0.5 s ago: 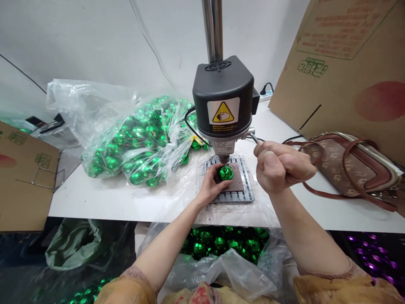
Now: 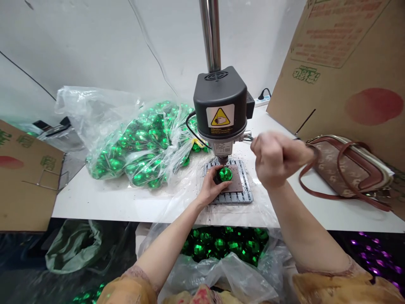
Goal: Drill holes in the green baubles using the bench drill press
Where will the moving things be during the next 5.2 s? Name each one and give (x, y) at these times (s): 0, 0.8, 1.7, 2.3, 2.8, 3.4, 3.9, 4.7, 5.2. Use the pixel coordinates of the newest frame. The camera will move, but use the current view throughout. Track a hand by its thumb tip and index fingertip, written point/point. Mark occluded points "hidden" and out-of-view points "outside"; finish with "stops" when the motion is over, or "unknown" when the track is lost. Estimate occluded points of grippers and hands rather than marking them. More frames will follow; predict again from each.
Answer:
left hand: (232, 182)/(224, 167) (192, 177)/(200, 170) (224, 175)/(220, 164) (231, 181)/(224, 167) (231, 181)/(224, 168) (231, 182)/(224, 168) (232, 181)/(224, 168) (197, 166)/(204, 163) (198, 153)/(201, 147)

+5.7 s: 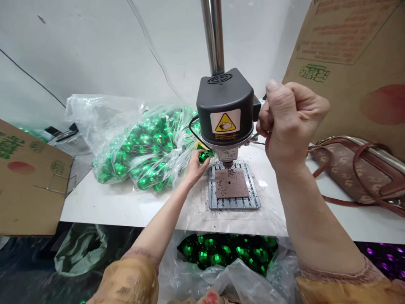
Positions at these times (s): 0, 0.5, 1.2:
shiny green bauble: (204, 157) (221, 174) (228, 176)
left hand: (209, 158)/(207, 152) (224, 178)/(218, 165) (232, 180)/(223, 167)

